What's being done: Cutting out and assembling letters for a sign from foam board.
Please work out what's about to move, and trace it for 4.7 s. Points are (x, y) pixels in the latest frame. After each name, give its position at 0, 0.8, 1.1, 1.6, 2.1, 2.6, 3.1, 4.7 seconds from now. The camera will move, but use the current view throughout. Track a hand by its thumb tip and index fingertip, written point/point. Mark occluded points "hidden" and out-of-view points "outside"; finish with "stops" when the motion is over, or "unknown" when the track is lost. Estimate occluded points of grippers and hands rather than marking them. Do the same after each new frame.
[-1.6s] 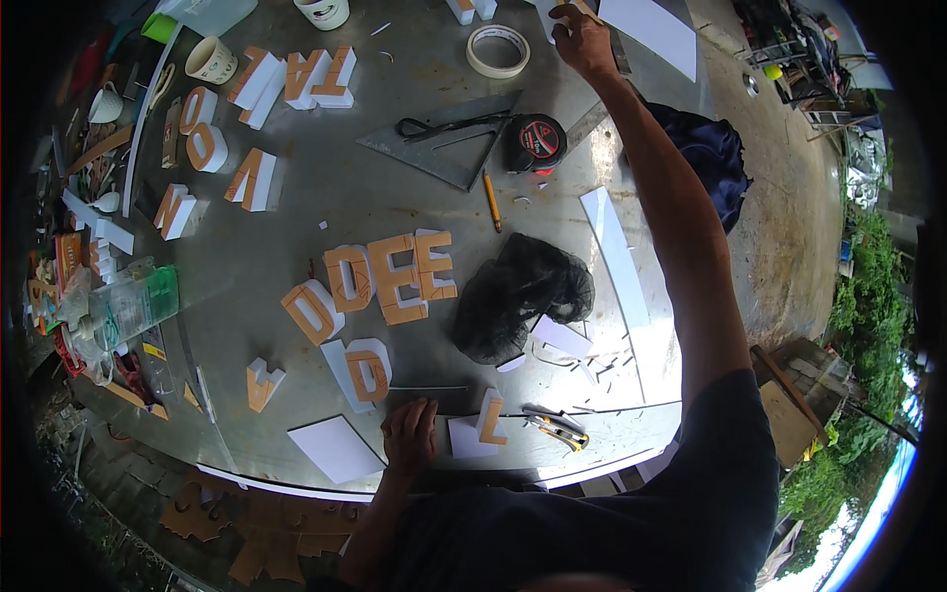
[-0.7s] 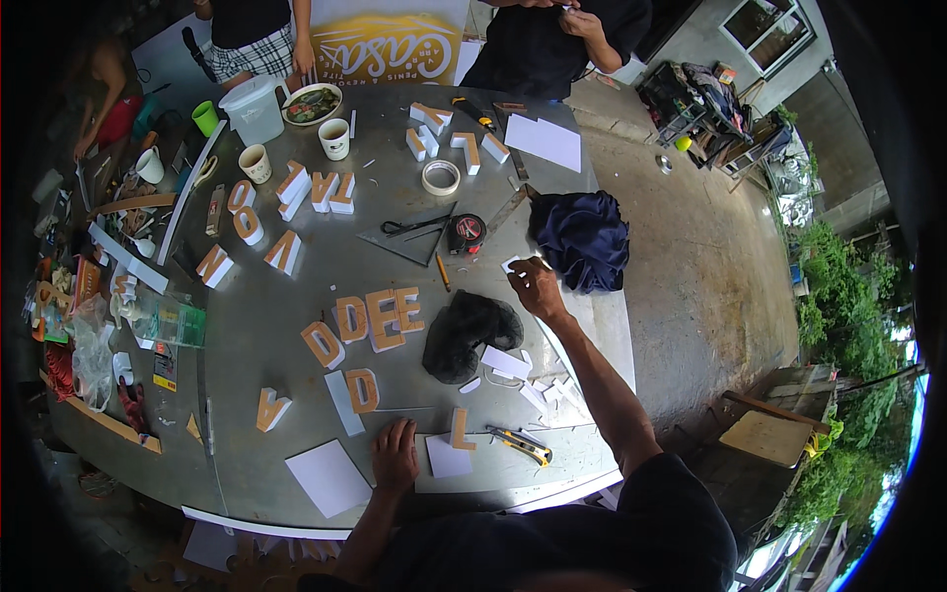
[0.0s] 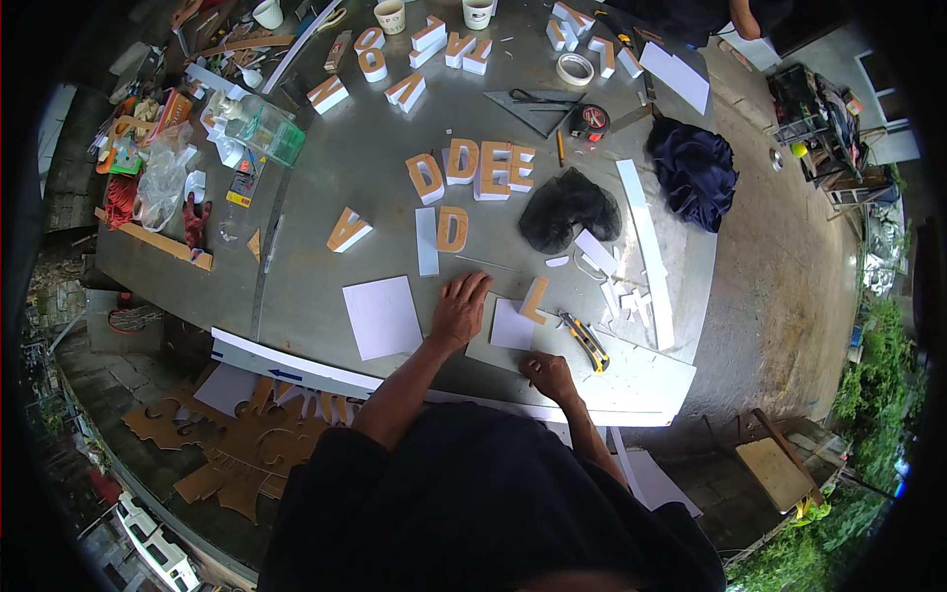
foam letter A with brown face: (348, 229) (348, 229) (348, 229) (348, 229) (348, 229) (348, 229) (347, 230) (373, 292)
left hand: (480, 303)/(489, 279) (485, 301)/(492, 280) (484, 303)/(493, 280) (485, 301)/(493, 279) (475, 300)/(483, 281) (355, 250)/(322, 220) (346, 243)/(331, 225) (366, 298)/(372, 273)
right hand: (521, 364)/(525, 365) (529, 352)/(532, 361) (529, 351)/(531, 360) (531, 350)/(534, 359) (533, 349)/(536, 360) (531, 350)/(534, 362) (546, 344)/(569, 331) (555, 340)/(548, 320)

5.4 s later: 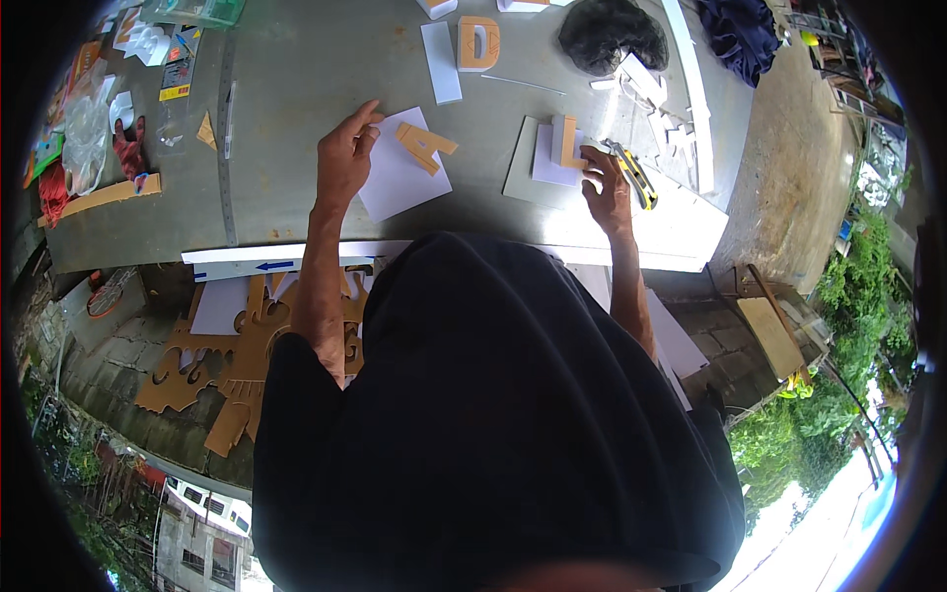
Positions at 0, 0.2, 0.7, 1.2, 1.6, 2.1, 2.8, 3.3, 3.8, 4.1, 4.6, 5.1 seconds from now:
foam letter L with brown face: (567, 144) (580, 139) (573, 148) (569, 156) (566, 154) (558, 153) (550, 152) (549, 153) (555, 154) (556, 154) (555, 154) (552, 162)
left hand: (376, 130)/(382, 102) (364, 132)/(361, 109) (331, 141)/(323, 126) (346, 159)/(328, 133) (345, 158)/(328, 131) (342, 159)/(326, 131) (337, 157)/(322, 134) (339, 159)/(322, 133) (346, 159)/(328, 131) (346, 157)/(329, 131) (345, 157)/(327, 129) (331, 80)/(321, 60)
right hand: (591, 176)/(584, 149) (581, 170)/(584, 151) (578, 179)/(582, 162) (566, 185)/(574, 158) (560, 181)/(573, 157) (552, 182)/(566, 159) (548, 179)/(563, 155) (550, 180)/(561, 158) (554, 180)/(564, 158) stops

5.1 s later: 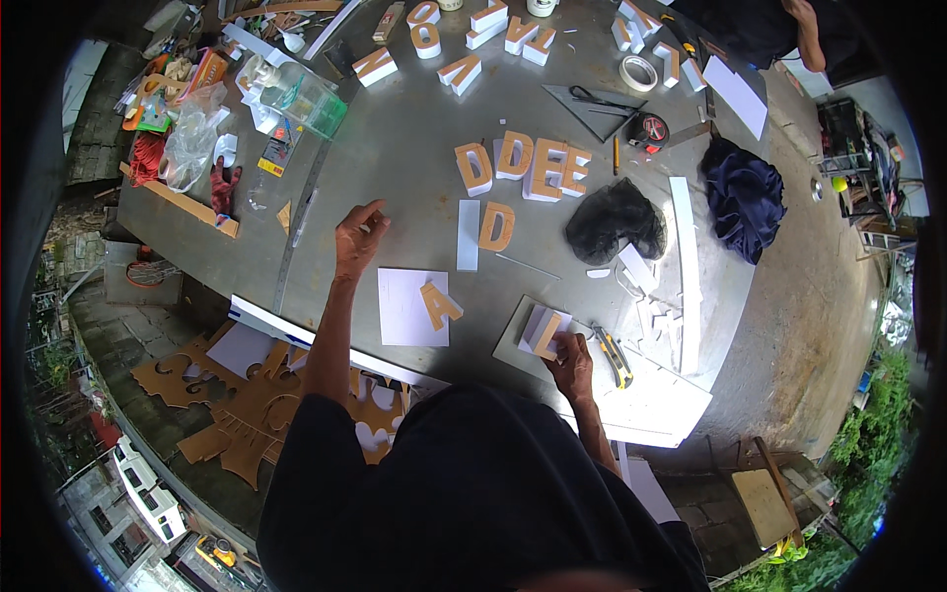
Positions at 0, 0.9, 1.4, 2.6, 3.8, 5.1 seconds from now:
foam letter L with pencil-marked brown face: (488, 16) (458, 13) (442, 11) (490, 27) (556, 147) (550, 335)
left hand: (387, 221)/(384, 201) (465, 3)/outside (439, 10)/(433, 6) (487, 33)/(476, 12) (523, 144)/(540, 117) (509, 291)/(558, 303)
right hand: (544, 355)/(556, 339) (546, 377)/(551, 353) (548, 375)/(553, 352) (546, 376)/(551, 354) (593, 269)/(610, 228) (571, 351)/(572, 326)

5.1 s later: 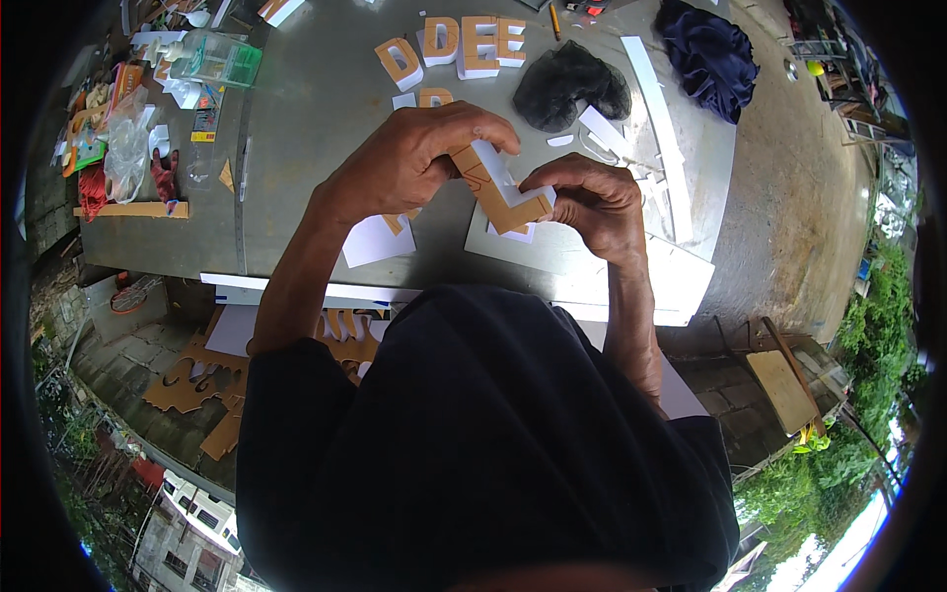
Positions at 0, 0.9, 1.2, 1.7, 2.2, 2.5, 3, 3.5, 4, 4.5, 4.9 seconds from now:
foam letter L with pencil-marked brown face: (500, 192) (514, 185) (510, 183) (504, 182) (495, 176) (489, 172) (506, 150) (512, 148) (509, 163) (534, 172) (523, 160)
left hand: (449, 161)/(505, 159) (515, 220)/(497, 110) (508, 223)/(493, 108) (499, 212)/(490, 107) (478, 186)/(482, 118) (460, 162)/(481, 130) (466, 129)/(483, 129) (468, 132)/(483, 130) (503, 182)/(484, 104) (548, 210)/(488, 94) (539, 197)/(500, 110)
right hand: (536, 213)/(529, 184) (543, 215)/(539, 194) (537, 218)/(534, 196) (533, 221)/(533, 195) (532, 210)/(529, 174) (526, 210)/(521, 177) (513, 200)/(530, 139) (511, 181)/(538, 133) (555, 203)/(547, 160) (534, 212)/(545, 154) (531, 205)/(533, 150)

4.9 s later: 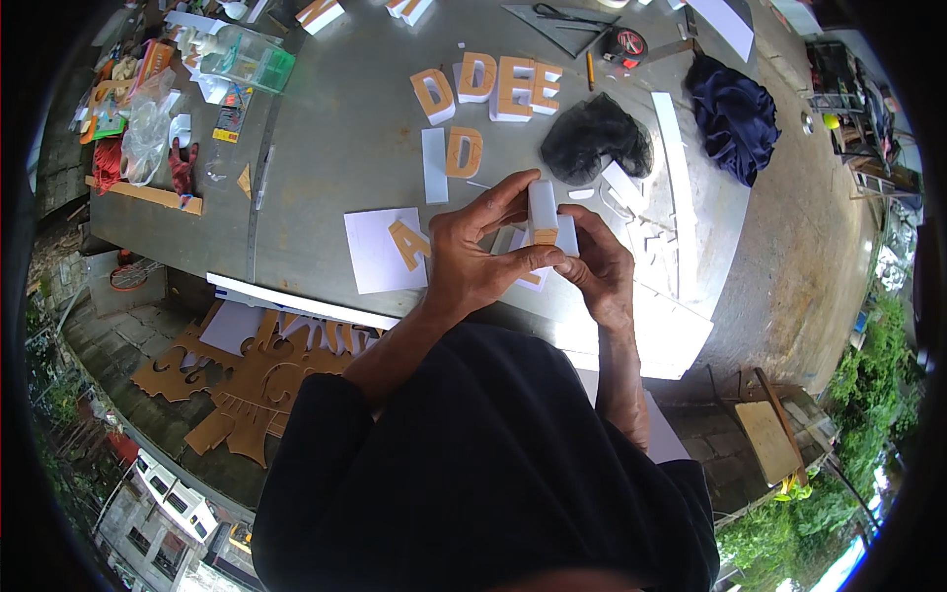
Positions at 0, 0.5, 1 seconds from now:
foam letter L with pencil-marked brown face: (549, 222) (436, 30) (485, 2)
left hand: (560, 261)/(534, 172) (435, 19)/(421, 13) outside
right hand: (550, 266)/(558, 209) (564, 197)/(573, 172) (587, 192)/(590, 183)

